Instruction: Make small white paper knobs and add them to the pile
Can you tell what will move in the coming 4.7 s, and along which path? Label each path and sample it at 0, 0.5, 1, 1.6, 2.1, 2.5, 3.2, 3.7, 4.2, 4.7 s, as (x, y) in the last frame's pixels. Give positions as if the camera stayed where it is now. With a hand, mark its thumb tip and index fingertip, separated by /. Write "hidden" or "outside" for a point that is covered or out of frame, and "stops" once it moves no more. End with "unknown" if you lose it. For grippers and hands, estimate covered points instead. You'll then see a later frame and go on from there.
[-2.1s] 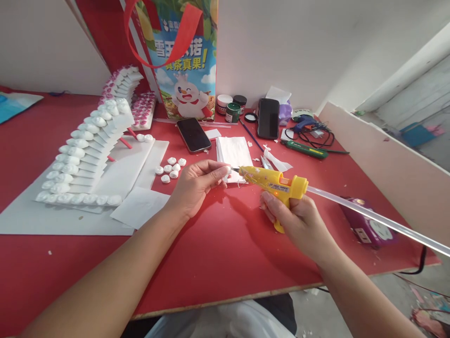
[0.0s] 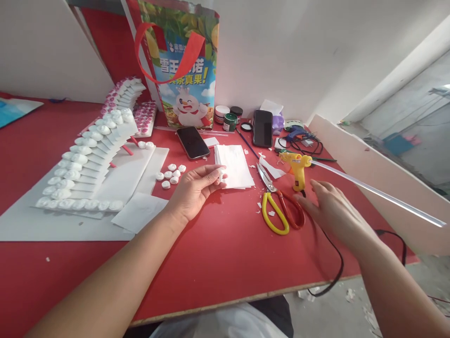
left hand: (225, 170)/(224, 168) (222, 167)/(220, 165) (223, 168)/(222, 168) (225, 169)/(222, 170) (223, 169)/(221, 169) (224, 169)/(222, 166) (225, 171)/(223, 172) (226, 171)/(222, 175) (227, 169)/(220, 180) (228, 173)/(219, 171)
right hand: (294, 193)/(302, 189) (239, 159)/(237, 161) (240, 166)/(236, 166) (238, 172)/(232, 171) (238, 175)/(226, 171) (236, 174)/(228, 171) (233, 180)/(222, 177) (233, 180)/(223, 178) (233, 181)/(222, 178) (233, 165)/(230, 173)

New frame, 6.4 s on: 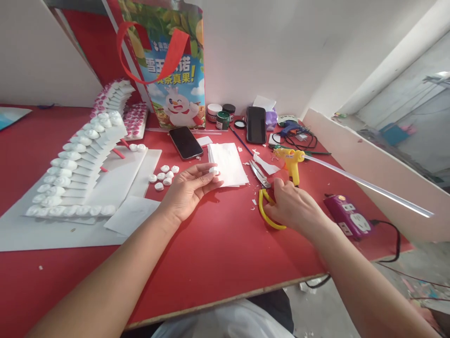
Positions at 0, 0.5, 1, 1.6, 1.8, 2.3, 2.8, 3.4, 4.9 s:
scissors with yellow and red handles: (268, 190) (269, 185) (244, 190) (244, 190) (243, 191) (243, 192) (252, 193) (260, 186) (261, 186)
left hand: (218, 173)/(214, 166) (213, 170)/(211, 167) (217, 174)/(213, 171) (220, 173)/(217, 172) (221, 174)/(218, 173) (223, 175)/(219, 175) (224, 176)/(219, 172) (216, 171)/(213, 167) (219, 174)/(221, 167)
right hand: (271, 200)/(277, 192) (258, 200)/(268, 187) (235, 208)/(246, 189) (233, 205)/(246, 188) (233, 205)/(244, 188) (234, 204)/(243, 193) (240, 201)/(249, 194) (245, 196)/(256, 183) (248, 196)/(259, 186)

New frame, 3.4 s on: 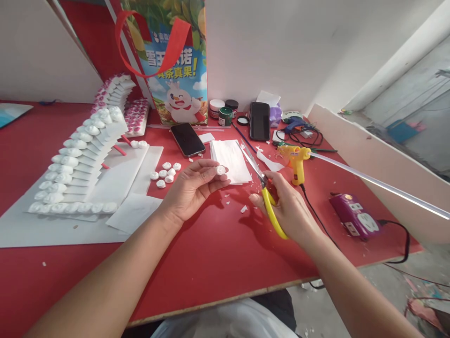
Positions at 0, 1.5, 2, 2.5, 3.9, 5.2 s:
scissors with yellow and red handles: (264, 184) (265, 185) (257, 191) (255, 192) (271, 186) (280, 200)
left hand: (219, 169)/(216, 165) (222, 171)/(223, 165) (223, 175)/(223, 168) (224, 177)/(223, 169) (226, 177)/(224, 170) (226, 172)/(223, 169)
right hand: (248, 195)/(259, 181) (252, 194)/(262, 184) (250, 204)/(255, 185) (249, 203)/(254, 186) (267, 191)/(275, 188) (224, 176)/(226, 174)

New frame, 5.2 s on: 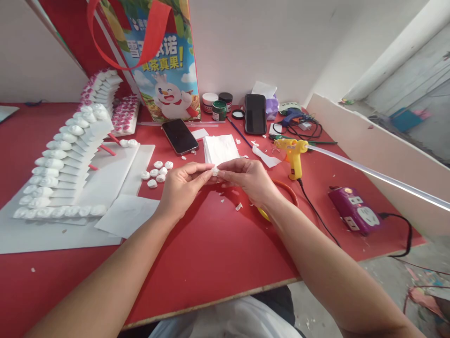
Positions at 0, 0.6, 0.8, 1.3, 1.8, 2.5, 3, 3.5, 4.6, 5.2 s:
small white paper knob: (215, 171) (216, 171) (217, 172) (217, 168) (215, 170) (218, 168) (214, 172) (213, 166) (212, 169) (204, 162)
left hand: (218, 169)/(215, 166) (217, 171)/(218, 167) (216, 172)/(222, 168) (215, 171)/(220, 163) (217, 169)/(218, 165) (220, 176)/(221, 162) (217, 174)/(220, 169) (212, 165)/(214, 169) (211, 172)/(210, 164) (204, 163)/(205, 158)
right hand: (215, 173)/(219, 171) (213, 173)/(217, 173) (213, 174)/(219, 173) (217, 169)/(221, 168) (214, 172)/(217, 169) (217, 171)/(224, 170) (215, 173)/(221, 171) (214, 172)/(214, 162) (273, 196)/(269, 190) unknown

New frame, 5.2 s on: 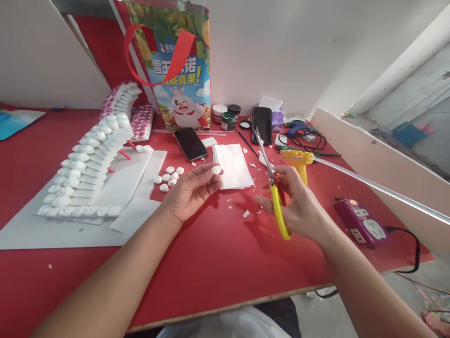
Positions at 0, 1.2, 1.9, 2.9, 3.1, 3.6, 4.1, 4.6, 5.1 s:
scissors with yellow and red handles: hidden (239, 187) (250, 181) (244, 185) (244, 186) (245, 186) (258, 176) (244, 183) (244, 184)
left hand: (216, 171)/(217, 166) (219, 171)/(214, 167) (221, 173)/(217, 167) (221, 177)/(216, 174) (221, 177)/(216, 175) (220, 174)/(219, 173) (220, 173)/(215, 167) (219, 174)/(215, 165) (221, 174)/(216, 169)

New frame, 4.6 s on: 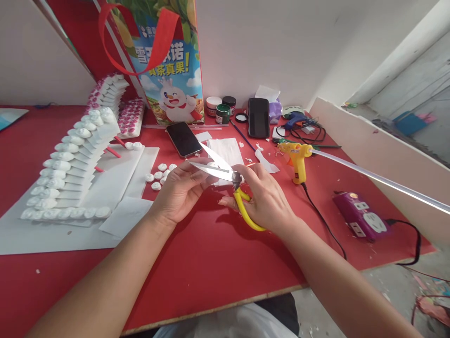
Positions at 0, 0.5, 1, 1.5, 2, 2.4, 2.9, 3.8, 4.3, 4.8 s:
scissors with yellow and red handles: (236, 179) (237, 181) (236, 182) (253, 168) (248, 174) (238, 180) (237, 181) (254, 169) (246, 174) (237, 180)
right hand: (219, 199)/(232, 174) (221, 199)/(232, 175) (224, 194)/(234, 178) (236, 175)/(250, 168) (229, 185)/(242, 164) (224, 197)/(233, 170) (225, 196)/(231, 172) (238, 175)/(250, 164) (228, 188)/(241, 166) (221, 198)/(233, 172)

